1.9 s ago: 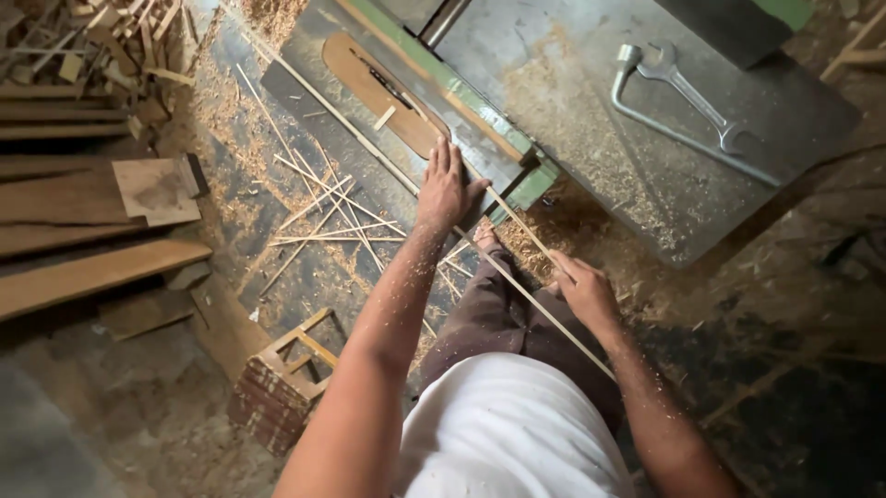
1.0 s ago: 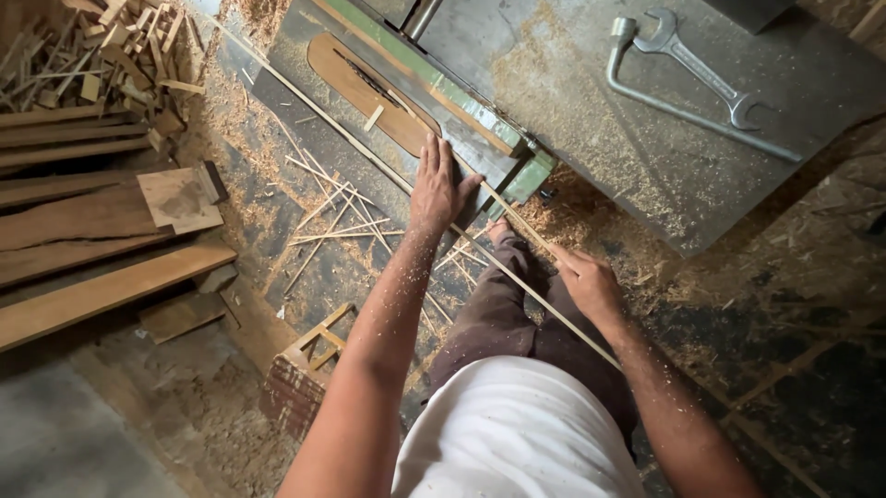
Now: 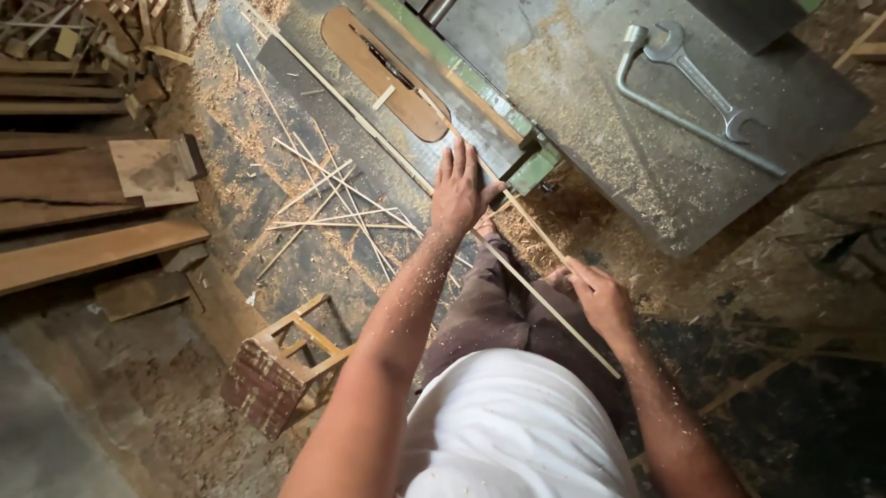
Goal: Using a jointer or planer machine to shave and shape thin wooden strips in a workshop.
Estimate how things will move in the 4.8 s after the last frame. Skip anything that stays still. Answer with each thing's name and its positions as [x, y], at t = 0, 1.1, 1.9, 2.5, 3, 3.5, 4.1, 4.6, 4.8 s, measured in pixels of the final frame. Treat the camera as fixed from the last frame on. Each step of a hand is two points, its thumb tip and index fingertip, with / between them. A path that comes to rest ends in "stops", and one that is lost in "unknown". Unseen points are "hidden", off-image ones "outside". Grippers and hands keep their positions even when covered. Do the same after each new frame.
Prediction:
short thin wooden strip: [500, 187] [499, 186] [496, 184] [494, 185] [491, 182] [489, 181] [492, 180] [514, 188] [544, 178]
left hand: [505, 185]/[465, 144] [502, 181]/[461, 139] [499, 180]/[457, 140] [496, 178]/[454, 138] [496, 176]/[453, 137] [493, 174]/[451, 137] [494, 174]/[454, 135] [704, 330]/[717, 309] [669, 331]/[679, 311]
right hand: [575, 278]/[570, 259] [569, 273]/[563, 253] [563, 267]/[560, 250] [561, 265]/[558, 246] [561, 263]/[558, 246] [558, 260]/[555, 241] [559, 263]/[557, 242] [586, 284]/[589, 267] [608, 290]/[610, 267]

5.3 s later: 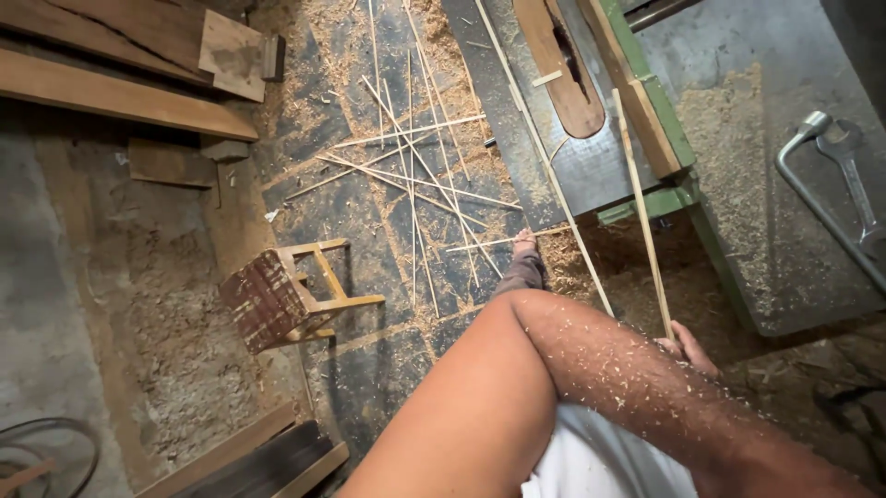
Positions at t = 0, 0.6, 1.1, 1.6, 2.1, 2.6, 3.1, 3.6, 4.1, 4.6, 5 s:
short thin wooden strip: [642, 214] [645, 217] [651, 221] [613, 198] [625, 199] [630, 201] [628, 191] [627, 187] [621, 179] [621, 179] [595, 212]
left hand: [686, 292]/[702, 287] [549, 266]/[563, 264] [553, 267]/[568, 267] [722, 325]/[743, 330] [778, 324]/[804, 330] [608, 180]/[598, 144] [616, 169]/[603, 131] [612, 171]/[597, 130] [606, 164]/[589, 124] [605, 161]/[590, 120] [602, 203]/[605, 212]
right hand: [671, 348]/[677, 321] [678, 332]/[666, 347] [685, 345]/[674, 339] [648, 315]/[656, 300] [662, 321]/[670, 303] [666, 310]/[675, 291] [672, 297]/[681, 281] [674, 293]/[680, 273] [670, 283]/[676, 264] [669, 281]/[675, 262] [636, 302]/[642, 287]

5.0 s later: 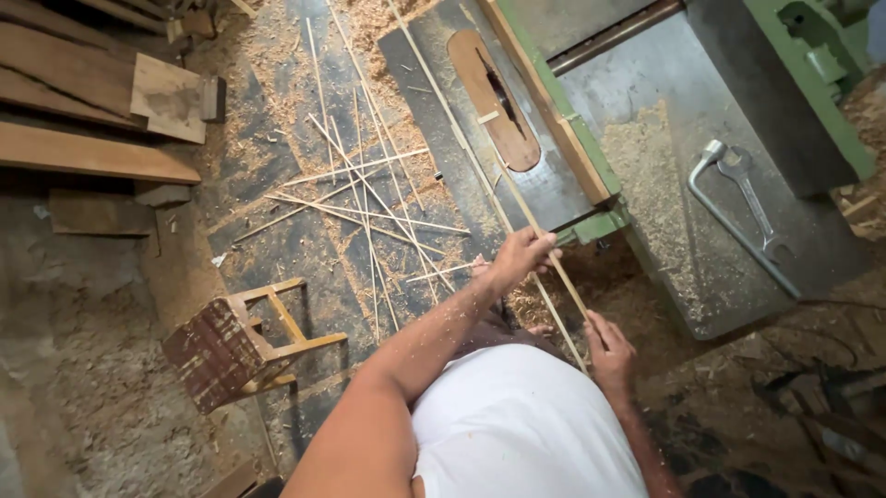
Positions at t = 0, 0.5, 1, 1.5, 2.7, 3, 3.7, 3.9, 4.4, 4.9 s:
short thin wooden strip: [544, 245] [547, 251] [366, 110] [300, 134] outside outside [452, 5] outside [407, 159] [410, 188]
green saw fence with wooden facing: [559, 105] [559, 105] [559, 105] [559, 105] [563, 87] [563, 113] [555, 107] [548, 110] [558, 122] [563, 133]
left hand: [549, 237]/[552, 245] [546, 242]/[554, 240] [375, 132]/[394, 120] [313, 153]/[330, 144] outside [466, 3]/[463, 4] [469, 5]/[470, 16] [464, 2]/[463, 6] [412, 160]/[417, 155] [426, 180]/[425, 175]
right hand: [588, 327]/[591, 311] [592, 331]/[598, 316] [585, 238]/[588, 233] [574, 204]/[577, 212] [614, 281]/[616, 280] [606, 301]/[612, 298] [603, 326]/[611, 324] [600, 324]/[608, 320] [617, 284]/[622, 278] [618, 283]/[622, 279]

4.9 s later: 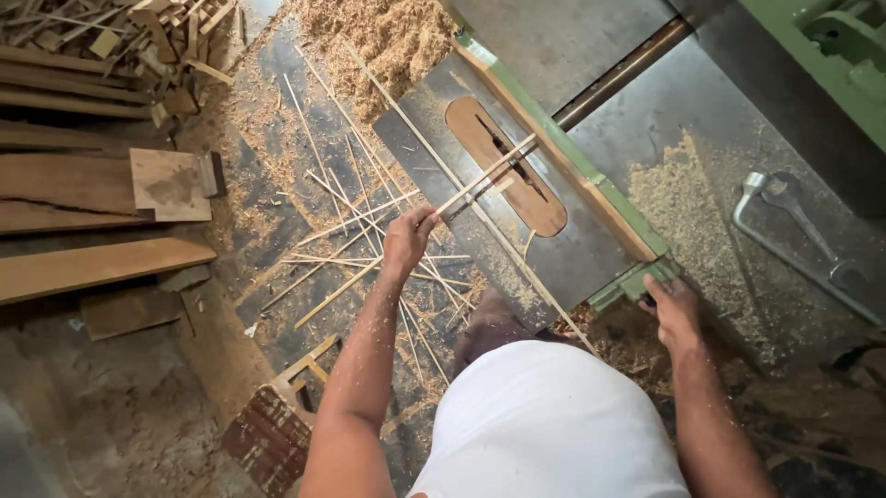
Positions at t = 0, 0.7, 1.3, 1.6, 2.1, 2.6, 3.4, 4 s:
short thin wooden strip: [422, 225] [415, 220] [402, 250] [393, 280] [394, 282] [395, 284] [407, 287] [407, 285]
long thin wooden strip: [476, 208] [476, 208] [476, 208] [476, 208] [476, 208] [476, 208] [476, 208] [418, 171]
green saw fence with wooden facing: [561, 148] [565, 145] [538, 122] stops
left hand: [436, 216]/[434, 210] [423, 215]/[423, 207] [409, 242]/[410, 235] [398, 274]/[399, 265] [400, 276]/[402, 267] [398, 284]/[401, 274] [410, 283]/[414, 275] [405, 289]/[411, 282]
right hand: [647, 278]/[650, 273] [661, 293]/[653, 286] [638, 266]/[626, 269] [621, 253]/[613, 252] [615, 248]/[607, 253] [619, 251]/[619, 246] [613, 313]/[613, 309] [537, 311]/[540, 318]

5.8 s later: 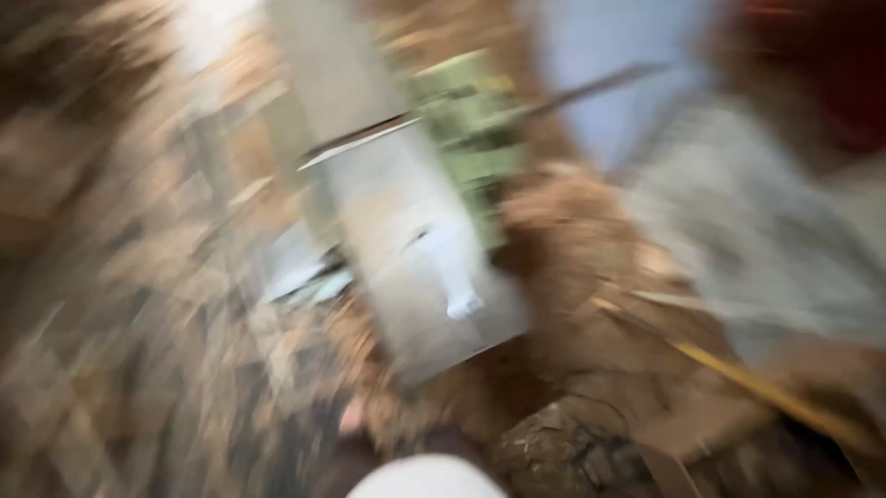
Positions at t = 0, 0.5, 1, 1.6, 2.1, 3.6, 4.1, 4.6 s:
short thin wooden strip: hidden outside [5, 401] [122, 281] [149, 287] [138, 300] [137, 320] [225, 328]
left hand: [127, 462]/[131, 448] outside [1, 407]/[1, 398] [121, 284]/[122, 283] [148, 286]/[152, 284] [155, 291]/[160, 296] [145, 313]/[150, 316] [176, 345]/[198, 343]

